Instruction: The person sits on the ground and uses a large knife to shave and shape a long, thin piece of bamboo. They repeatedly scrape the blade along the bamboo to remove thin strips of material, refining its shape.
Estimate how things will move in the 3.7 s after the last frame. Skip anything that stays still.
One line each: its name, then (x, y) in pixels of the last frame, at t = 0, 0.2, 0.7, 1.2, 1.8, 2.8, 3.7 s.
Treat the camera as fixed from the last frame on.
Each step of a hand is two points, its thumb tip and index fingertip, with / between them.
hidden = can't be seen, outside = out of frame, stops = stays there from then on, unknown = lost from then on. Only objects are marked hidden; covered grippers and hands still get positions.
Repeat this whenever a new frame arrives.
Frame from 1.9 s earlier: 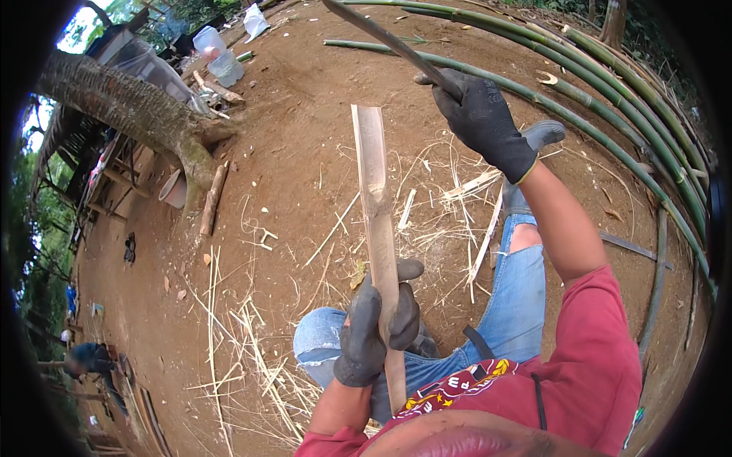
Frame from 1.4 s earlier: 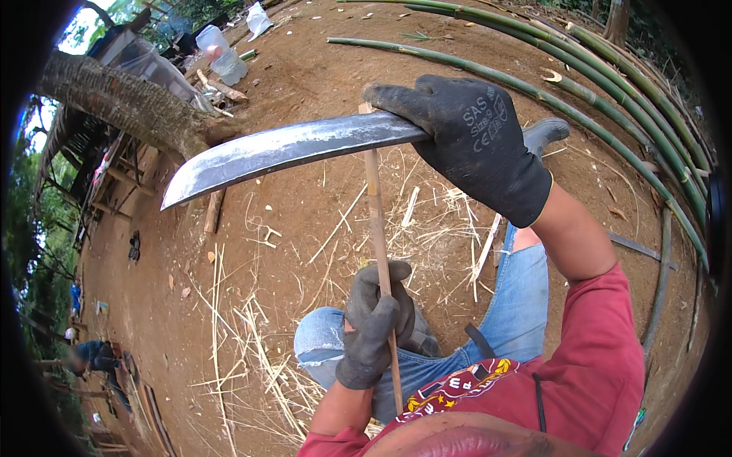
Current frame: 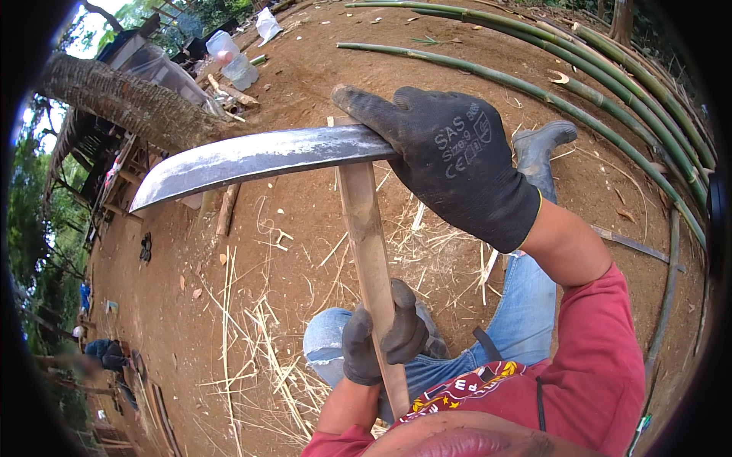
large knife with wooden handle: (315, 149) (320, 137) (486, 175) (471, 255) (460, 244) (402, 36) (460, 242)
long tapered bamboo strip: (371, 263) (372, 263) (352, 268) (358, 294) (339, 253) (367, 233) (344, 250)
left hand: (350, 312)/(407, 297) (345, 314)/(405, 300) (321, 304)/(396, 287) (322, 205)/(348, 186) (306, 180)/(328, 175) (353, 202)/(378, 213) (300, 203)/(333, 162)
right hand: (390, 140)/(361, 102) (390, 125)/(374, 101) (478, 191)/(471, 188) (465, 261)/(460, 260) (455, 259)/(449, 253) (426, 55)/(420, 39) (449, 252)/(451, 262)

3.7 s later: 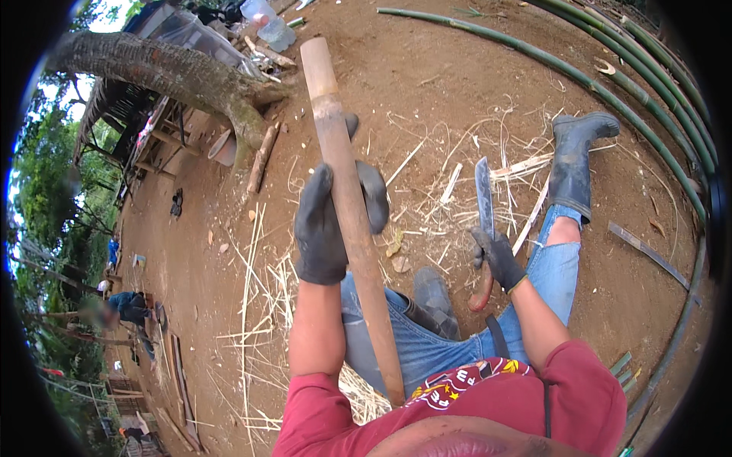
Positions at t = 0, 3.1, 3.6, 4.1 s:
large knife with wooden handle: (486, 223) (471, 248) (470, 248) (472, 230)
long tapered bamboo strip: (353, 223) hidden hidden (276, 207)
right hand: (473, 231)/(474, 242) (458, 248)/(463, 255) (456, 249)/(464, 257) (468, 233)/(468, 240)

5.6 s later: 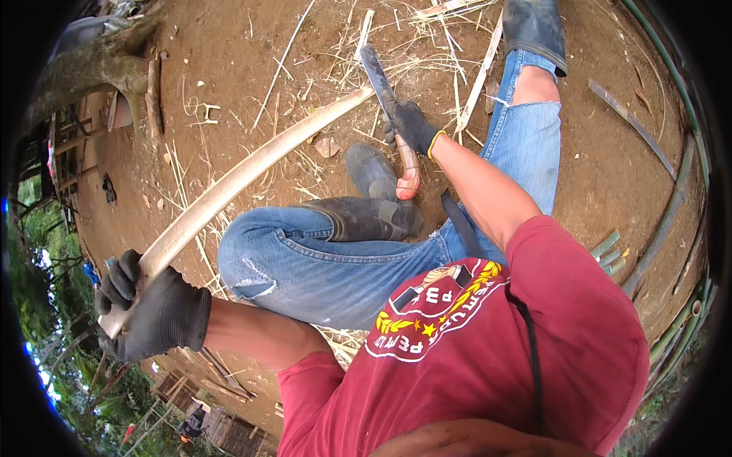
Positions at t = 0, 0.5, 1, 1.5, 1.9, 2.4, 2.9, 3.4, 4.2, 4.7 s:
large knife with wooden handle: (390, 109) (375, 113) (377, 109) (365, 119) (356, 127) (374, 121) (349, 136) (353, 124) (356, 134) (394, 116)
long tapered bamboo strip: (229, 186) (231, 196) (237, 198) (237, 204) (236, 201) (236, 203) (232, 215) (236, 207) (233, 236) (256, 235)
left hand: (99, 327)/(105, 307) (105, 357)/(110, 334) (111, 373)/(114, 350) (111, 379)/(115, 359) (111, 375)/(111, 359) (120, 392)/(109, 366) (117, 397)/(98, 363) (115, 394)/(95, 359) (132, 421)/(108, 394) (147, 441)/(127, 427)
right hand: (380, 98)/(382, 118) (369, 104)/(374, 126) (376, 93)/(378, 126) (373, 105)/(372, 134) (363, 111)/(365, 145) (372, 102)/(368, 138) (347, 120)/(351, 160) (353, 106)/(359, 142) (353, 114)/(353, 157) (389, 96)/(385, 125)

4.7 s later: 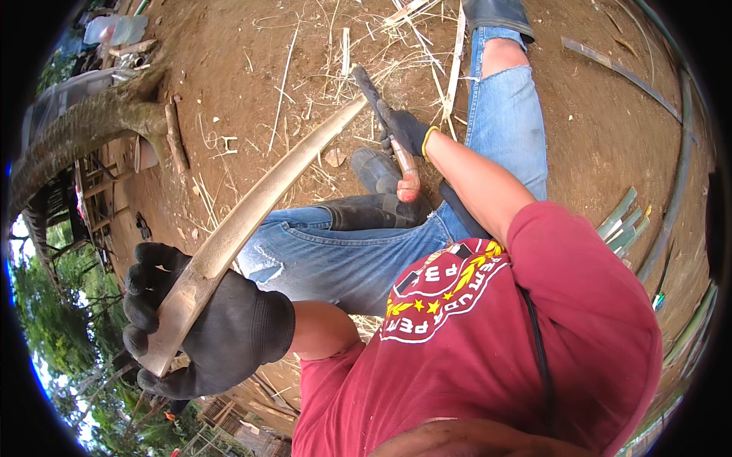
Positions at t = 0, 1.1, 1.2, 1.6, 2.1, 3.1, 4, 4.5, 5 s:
large knife with wooden handle: (385, 119) (330, 157) (370, 133) (376, 114) (349, 139) (378, 112) (345, 138) (390, 119) (390, 119)
long tapered bamboo strip: (247, 215) (222, 248) (225, 254) (215, 254) (213, 255) (224, 186) (207, 223) (171, 261) (169, 311)
left hand: (151, 383)/(132, 349) (159, 364)/(130, 344) (166, 361)/(143, 342) (162, 353)/(139, 334) (155, 354)/(128, 323) (111, 312)/(104, 291) (133, 337)/(122, 310) (117, 336)/(117, 305) (134, 358)/(136, 325)
right hand: (376, 101)/(380, 129) (329, 153)/(335, 178) (367, 121)/(366, 139) (372, 104)/(375, 123) (333, 123)/(349, 152) (366, 94)/(372, 118) (331, 123)/(346, 151) (378, 115)/(380, 124) (380, 114)/(381, 124)

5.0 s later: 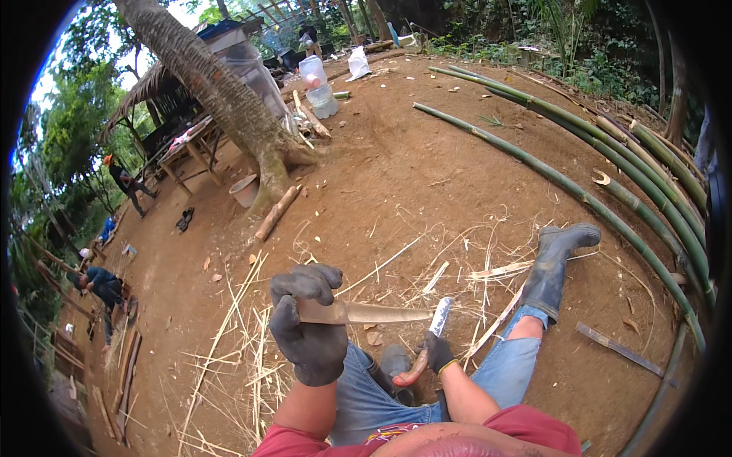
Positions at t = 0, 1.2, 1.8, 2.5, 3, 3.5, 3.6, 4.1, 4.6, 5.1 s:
large knife with wooden handle: (431, 337) (440, 329) (436, 331) (435, 334) (435, 333) (434, 335) (435, 333) (435, 303) (411, 294) (418, 295)
long tapered bamboo strip: (366, 313) (353, 283) (348, 287) (349, 287) (348, 287) (346, 288) (345, 287) (343, 272) (346, 278) (353, 279)
left hand: (291, 301)/(312, 294) (266, 275)/(286, 286) (266, 281)/(300, 277) (267, 284)/(301, 280) (263, 284)/(291, 277) (264, 285)/(290, 276) (259, 283)/(280, 272) (242, 252)/(253, 241) (239, 259)/(256, 264) (247, 264)/(269, 268)
right hand: (428, 330)/(423, 336) (442, 322)/(433, 326) (446, 321)/(430, 330) (444, 321)/(429, 332) (444, 322)/(429, 332) (442, 323)/(428, 334) (443, 322)/(430, 332) (438, 290)/(428, 302) (409, 285)/(403, 300) (417, 283)/(412, 297)

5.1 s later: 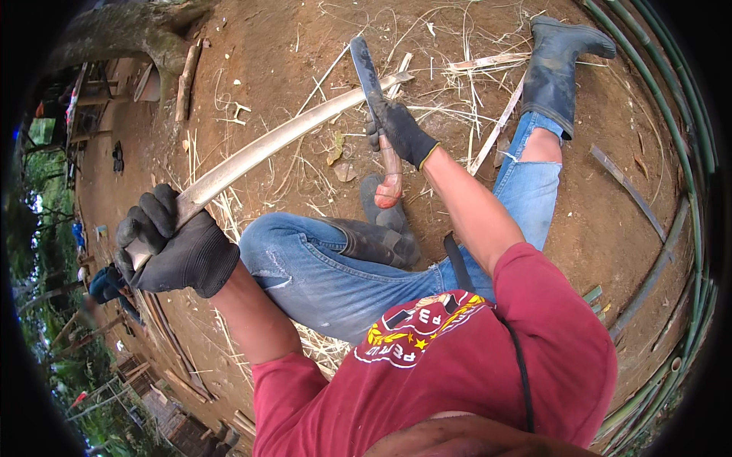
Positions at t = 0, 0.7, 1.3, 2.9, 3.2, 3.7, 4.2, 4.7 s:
large knife with wooden handle: (379, 112) (333, 138) (400, 112) (400, 112) (394, 122) (312, 157) (404, 90) (381, 107)
long tapered bamboo strip: (261, 149) (262, 157) (261, 170) (271, 177) (268, 181) (267, 168) (285, 159) (284, 170)
left hand: (114, 252)/(133, 236) (129, 259)/(131, 236) (128, 289)/(121, 256) (143, 295)/(154, 283) (146, 298)/(156, 274) (144, 272)/(136, 240) (144, 283)/(158, 272) (153, 301)/(170, 278)
right hand: (372, 97)/(371, 117) (328, 123)/(324, 152) (396, 101)/(397, 121) (394, 102)/(395, 120) (388, 115)/(392, 135) (320, 156)/(324, 173) (396, 75)/(397, 98) (374, 93)/(377, 122)

